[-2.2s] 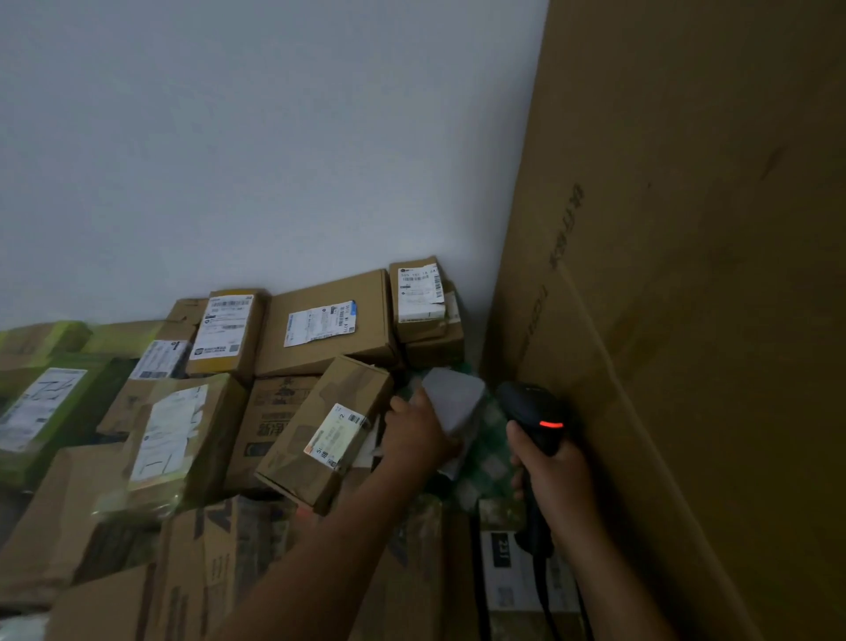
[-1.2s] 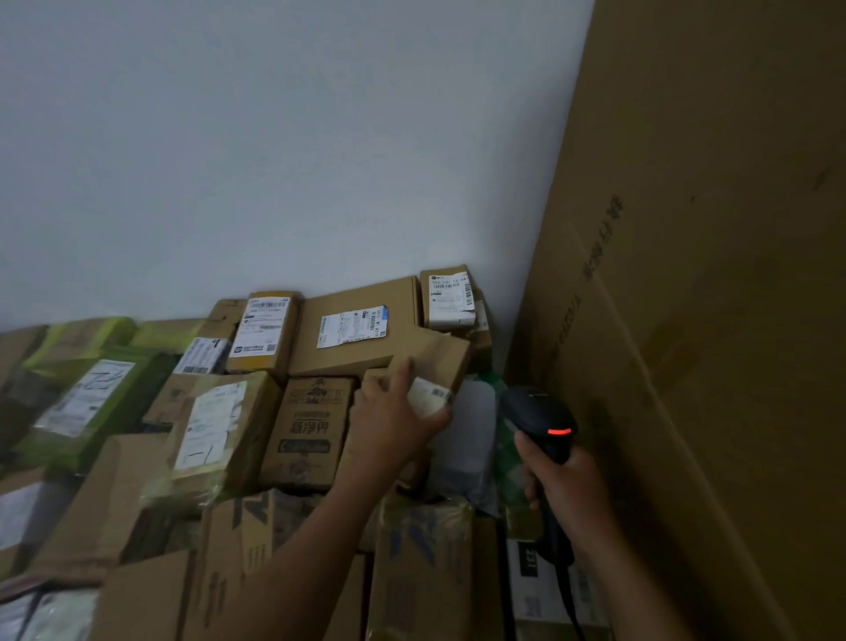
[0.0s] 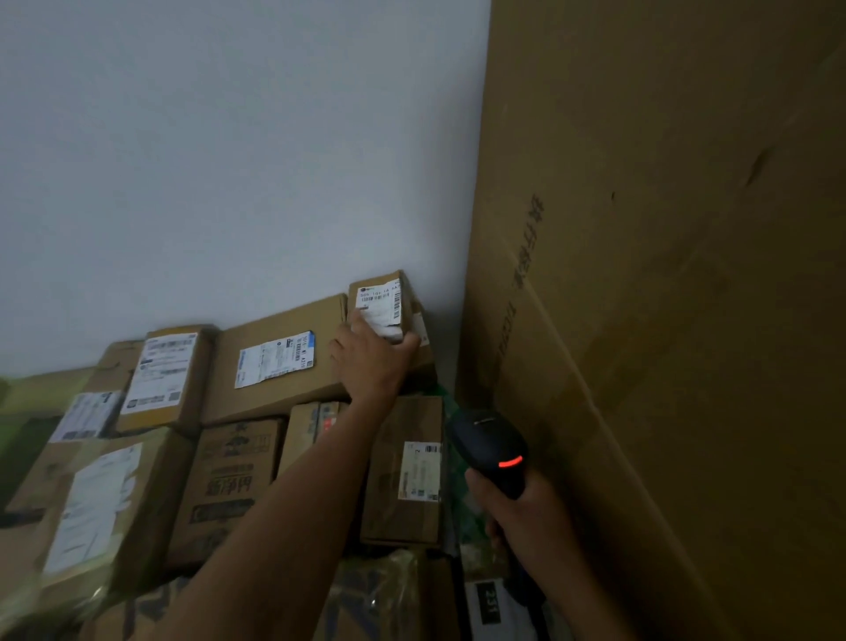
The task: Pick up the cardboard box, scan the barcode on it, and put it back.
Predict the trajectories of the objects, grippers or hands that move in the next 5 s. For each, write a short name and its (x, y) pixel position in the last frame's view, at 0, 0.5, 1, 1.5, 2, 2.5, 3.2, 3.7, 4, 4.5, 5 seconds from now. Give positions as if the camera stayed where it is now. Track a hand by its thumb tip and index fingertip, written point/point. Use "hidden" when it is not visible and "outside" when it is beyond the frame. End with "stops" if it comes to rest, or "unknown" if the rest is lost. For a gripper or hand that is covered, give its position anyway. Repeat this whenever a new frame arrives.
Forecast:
black handheld barcode scanner: (497, 470) (468, 468) (450, 536) (431, 632) (414, 634) (433, 494) (496, 412) (489, 417) (490, 416) (491, 426) (433, 492)
small cardboard box with large label: (381, 308) (365, 432) (298, 494) (179, 540) (194, 532) (276, 471) (266, 489) stops
small cardboard box with wraparound label: (420, 344) (420, 344) (420, 344) (420, 344) (420, 344) (420, 344) (420, 344) (399, 334) (401, 317) (271, 447) (111, 532)
left hand: (411, 332)/(354, 310) (411, 515)/(322, 418) (281, 553)/(207, 503) (215, 609)/(97, 604) (225, 607)/(109, 600) (239, 518)/(209, 514) (407, 380)/(383, 352) (441, 360)/(381, 340) (440, 353)/(379, 326) (287, 421)/(264, 399) (146, 461)/(123, 430)
right hand: (463, 473)/(476, 482) (422, 471)/(427, 454) (410, 554)/(408, 542) (369, 637)/(389, 628) outside (382, 503)/(397, 491) (469, 410)/(473, 422) (468, 421)/(474, 425) (467, 422)/(474, 429) (452, 434)/(459, 447) (400, 523)/(427, 538)

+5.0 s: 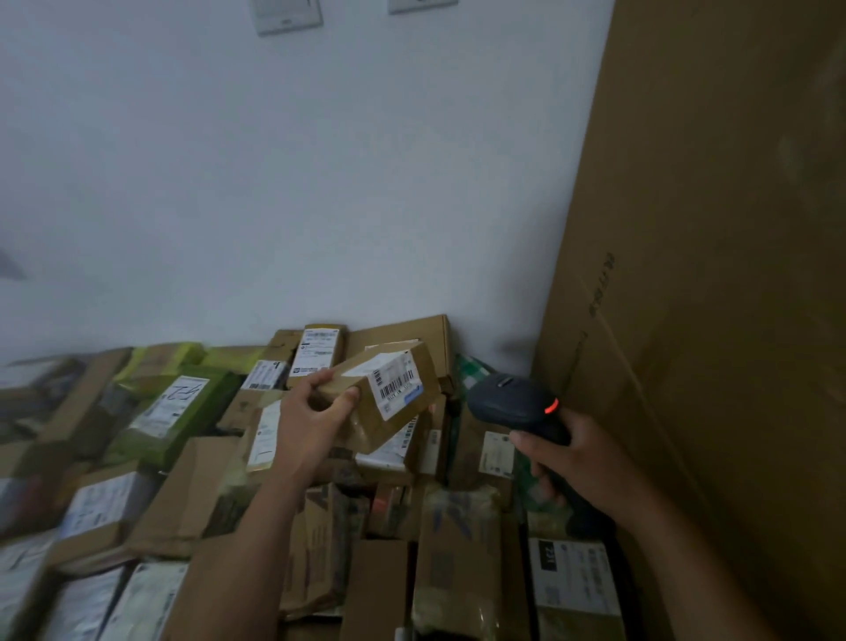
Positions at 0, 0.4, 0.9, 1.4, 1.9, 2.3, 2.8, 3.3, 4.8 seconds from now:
black handheld barcode scanner: (531, 420) (515, 428) (536, 401) (570, 384) (563, 399) (564, 400) (527, 405) (554, 404) (546, 394)
small cardboard box with large label: (390, 447) (390, 447) (390, 447) (390, 447) (390, 447) (390, 447) (396, 419) (491, 389) (493, 340)
small cardboard box with wraparound label: (382, 391) (378, 398) (408, 386) (491, 347) (502, 361) (469, 361) stops
left hand: (349, 388)/(333, 370) (347, 397)/(327, 380) (378, 378)/(357, 368) (504, 358)/(466, 339) (520, 386)/(490, 361) (499, 379)/(481, 365) (426, 425)/(380, 384) (465, 372)/(475, 376) (501, 354)/(485, 349)
right hand: (509, 435)/(525, 447) (496, 446)/(512, 458) (515, 413)/(528, 428) (545, 385)/(554, 404) (542, 398)/(549, 411) (543, 398)/(549, 414) (503, 403)/(510, 417) (541, 382)/(528, 394) (525, 391)/(528, 406)

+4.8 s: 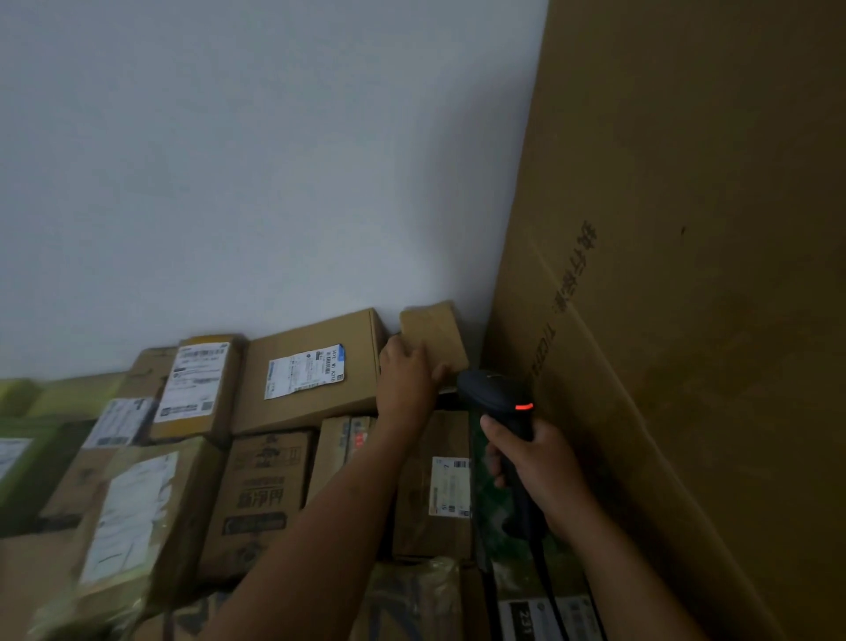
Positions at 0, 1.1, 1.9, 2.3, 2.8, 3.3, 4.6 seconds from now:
black handheld barcode scanner: (508, 420) (468, 412) (476, 421) (518, 479) outside outside outside
large flat cardboard box with blue-white label: (308, 371) (301, 368) (297, 362) (316, 510) outside outside (83, 582)
left hand: (445, 360)/(424, 352) (393, 404)/(377, 347) (349, 389)/(323, 324) outside/(172, 519) outside outside outside
right hand: (480, 419)/(484, 438) (443, 417)/(449, 424) (438, 422)/(449, 439) (479, 456)/(453, 436) outside/(401, 589) outside outside

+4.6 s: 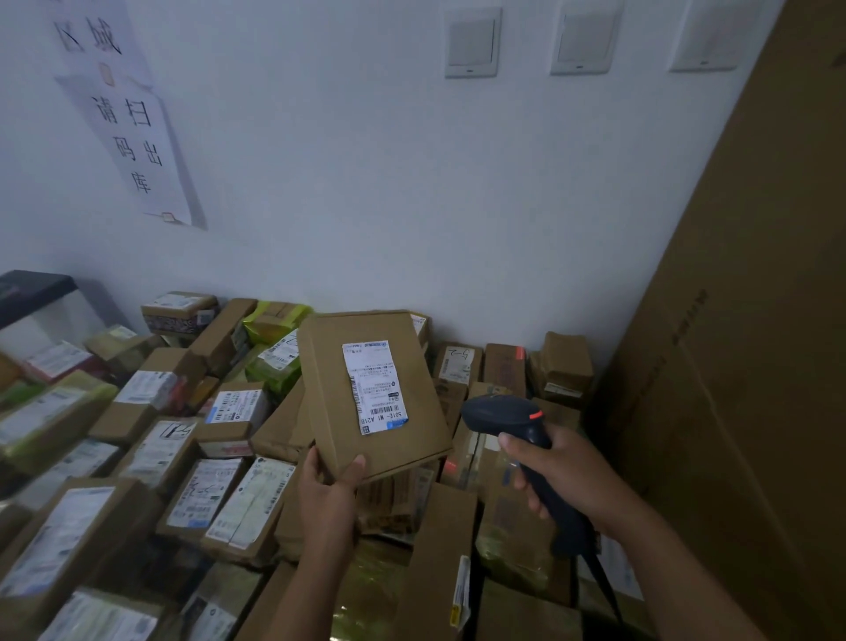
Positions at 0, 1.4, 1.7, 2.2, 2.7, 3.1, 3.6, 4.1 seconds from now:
black handheld barcode scanner: (524, 441) (558, 358) (556, 365) (546, 366) (532, 365) (526, 371) (531, 353) (536, 353)
large flat cardboard box with blue-white label: (373, 393) (330, 381) stops
small cardboard box marked 5-2: (457, 366) (457, 366) (460, 364) (465, 370) (468, 368) (468, 363) (462, 334) (466, 340)
left hand: (361, 459)/(322, 440) (478, 370)/(457, 358) (482, 383)/(444, 351) (474, 383)/(461, 375) (469, 382)/(467, 370) (467, 372)/(451, 346) (453, 338)/(432, 325) (454, 320)/(453, 311)
right hand: (496, 438)/(503, 460) (542, 359)/(546, 374) (539, 364)/(544, 380) (531, 366)/(536, 383) (519, 353)/(516, 370) (513, 360)/(512, 368) (516, 351)/(519, 363) (523, 364)/(530, 363)

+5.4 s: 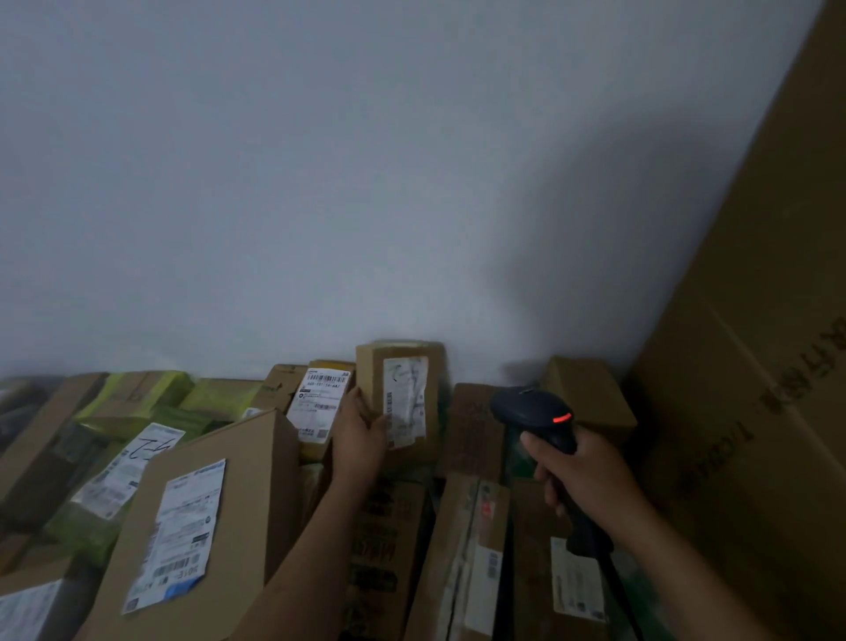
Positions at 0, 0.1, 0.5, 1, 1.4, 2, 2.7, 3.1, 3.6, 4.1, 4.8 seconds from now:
black handheld barcode scanner: (547, 434) (546, 435) (549, 439) (598, 456) (598, 457) (697, 568) outside outside outside outside (603, 487)
small cardboard box marked 5-2: (400, 400) (409, 412) (412, 435) stops
reddish-brown cardboard box with red tape: (473, 431) (473, 431) (473, 431) (490, 414) (501, 405) outside hidden hidden hidden hidden (417, 501)
left hand: (381, 417)/(361, 386) (381, 419)/(372, 391) (394, 440)/(394, 425) (517, 458)/(453, 405) (504, 433)/(463, 388) (495, 529)/(520, 493) outside outside outside outside (442, 489)/(370, 431)
right hand: (523, 439)/(535, 458) (521, 439)/(535, 457) (526, 442)/(538, 458) (573, 461)/(579, 479) (571, 459)/(578, 480) (676, 525)/(602, 495) outside outside unknown

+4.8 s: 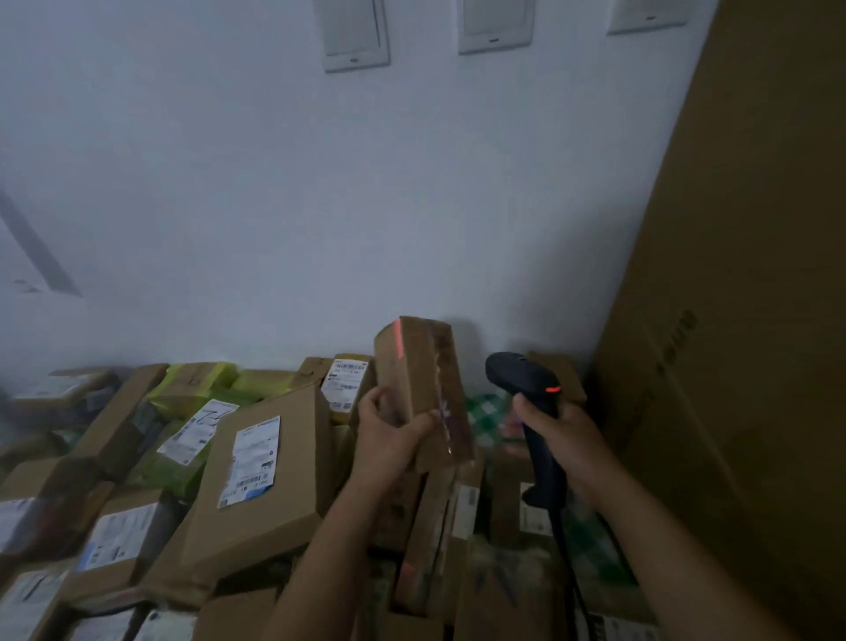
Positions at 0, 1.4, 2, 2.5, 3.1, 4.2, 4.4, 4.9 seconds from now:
black handheld barcode scanner: (537, 410) (539, 398) (382, 461) (347, 488) (473, 431) (559, 422) (550, 426) (565, 431)
large flat cardboard box with blue-white label: (260, 476) (260, 476) (281, 467) (282, 464) (377, 418) (454, 385) (450, 395) (426, 394)
reddish-brown cardboard box with red tape: (423, 391) (476, 426) (489, 407) stops
left hand: (438, 412)/(392, 382) (471, 410)/(453, 399) (270, 475)/(228, 471) (243, 502)/(209, 495) (301, 434)/(302, 426) (395, 376)/(392, 371) (398, 393)/(387, 379) (476, 441)/(488, 407)
right hand: (510, 398)/(506, 411) (519, 396)/(521, 405) (345, 457)/(353, 458) (311, 484)/(323, 486) (463, 408)/(441, 416) (540, 400)/(536, 417) (530, 405)/(527, 423) (541, 410)/(541, 429)

